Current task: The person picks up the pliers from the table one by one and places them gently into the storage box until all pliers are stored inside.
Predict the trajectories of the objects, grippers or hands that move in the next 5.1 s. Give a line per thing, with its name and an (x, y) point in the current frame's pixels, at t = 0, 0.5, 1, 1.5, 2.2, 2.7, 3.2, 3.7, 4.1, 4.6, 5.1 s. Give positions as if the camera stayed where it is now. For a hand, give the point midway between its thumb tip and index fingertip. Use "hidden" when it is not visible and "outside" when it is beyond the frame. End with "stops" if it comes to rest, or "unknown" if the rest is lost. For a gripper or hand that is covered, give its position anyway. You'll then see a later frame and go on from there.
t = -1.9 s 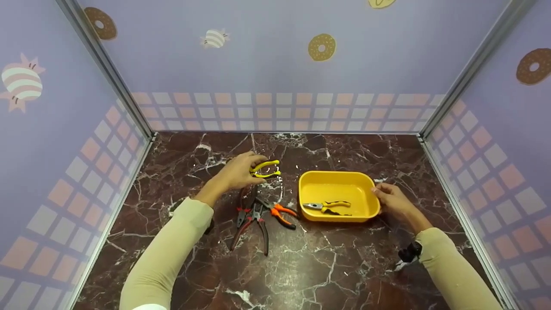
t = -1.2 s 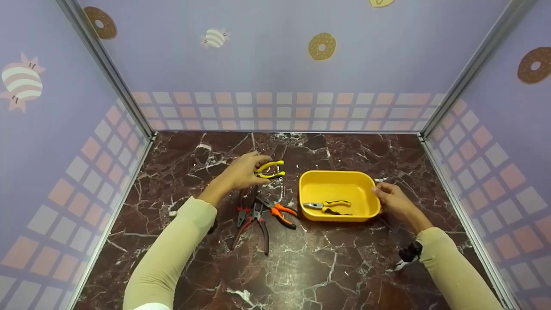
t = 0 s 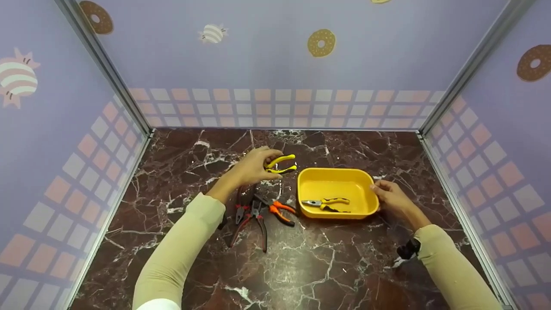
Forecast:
yellow and black needle-nose pliers: (275, 165) (277, 165) (285, 164) (291, 163) (305, 164) (314, 163) (324, 164) (328, 169) (329, 173) (327, 177) (324, 177)
left hand: (280, 163) (282, 163) (290, 162) (296, 161) (310, 159) (318, 159) (328, 162) (333, 166) (334, 170) (332, 174) (328, 175)

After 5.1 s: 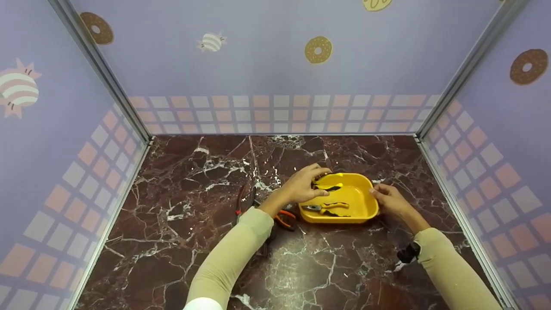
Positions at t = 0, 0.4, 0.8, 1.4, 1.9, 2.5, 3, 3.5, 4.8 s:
yellow and black needle-nose pliers: (324, 182) (324, 181) (328, 180) (328, 183) (326, 183) (328, 187) (329, 188) (331, 188) (332, 192)
left hand: (328, 180) (328, 178) (333, 177) (333, 179) (330, 179) (331, 183) (332, 184) (333, 184) (330, 191)

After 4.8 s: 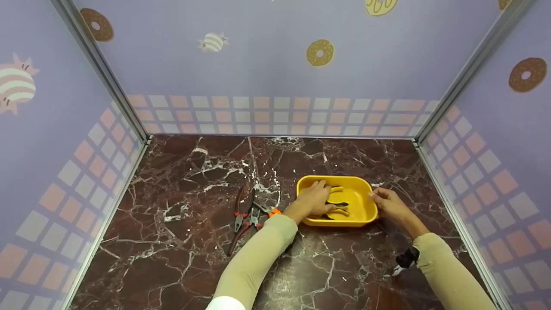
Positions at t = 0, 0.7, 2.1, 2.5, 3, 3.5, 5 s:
left hand: (329, 194) (330, 197) (330, 196) (330, 197) (330, 196) (322, 190) (281, 178)

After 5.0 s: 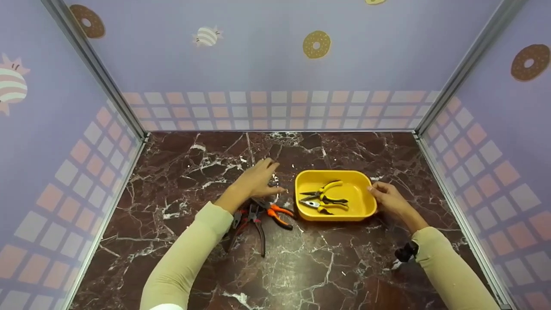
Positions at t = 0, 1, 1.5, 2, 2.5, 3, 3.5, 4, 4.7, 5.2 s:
red and black cutting pliers: (238, 214) (238, 214) (238, 214) (238, 214) (238, 214) (238, 214) (238, 214) (240, 212) (245, 199) (245, 189)
left hand: (279, 173) (251, 174) (244, 177) (240, 177) (240, 185) (242, 190) (242, 190) (242, 188) stops

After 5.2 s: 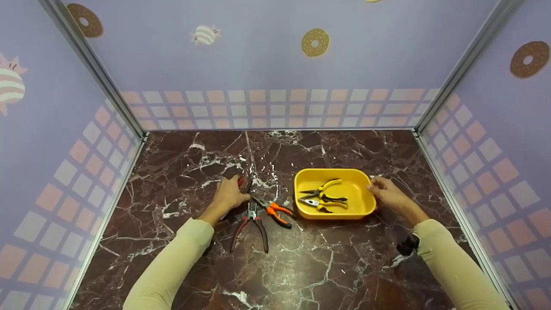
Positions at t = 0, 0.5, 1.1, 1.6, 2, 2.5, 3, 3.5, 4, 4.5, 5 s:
red and black cutting pliers: (244, 187) (248, 182) (256, 178) (264, 175) (273, 171) (283, 169) (294, 169) (304, 169) (313, 166) (319, 166) (324, 170)
left hand: (241, 182) (248, 175) (258, 171) (266, 168) (277, 166) (288, 162) (296, 164) (308, 164) (317, 162) (324, 161) (329, 165)

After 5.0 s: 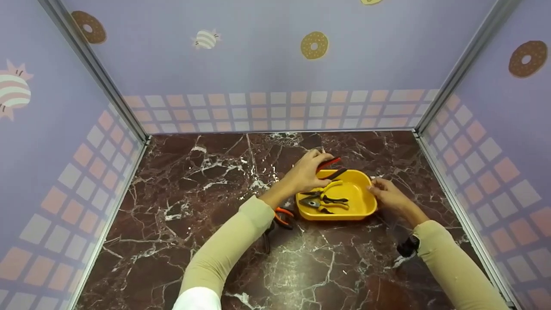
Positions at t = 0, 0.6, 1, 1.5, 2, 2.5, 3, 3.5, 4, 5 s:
red and black cutting pliers: (324, 171) (324, 172) (323, 176) (326, 181) (327, 185) (329, 189) (329, 189) (326, 189) (323, 190) (322, 190)
left hand: (329, 166) (329, 169) (328, 172) (330, 176) (332, 182) (332, 186) (332, 186) (330, 187) (325, 187) (314, 189)

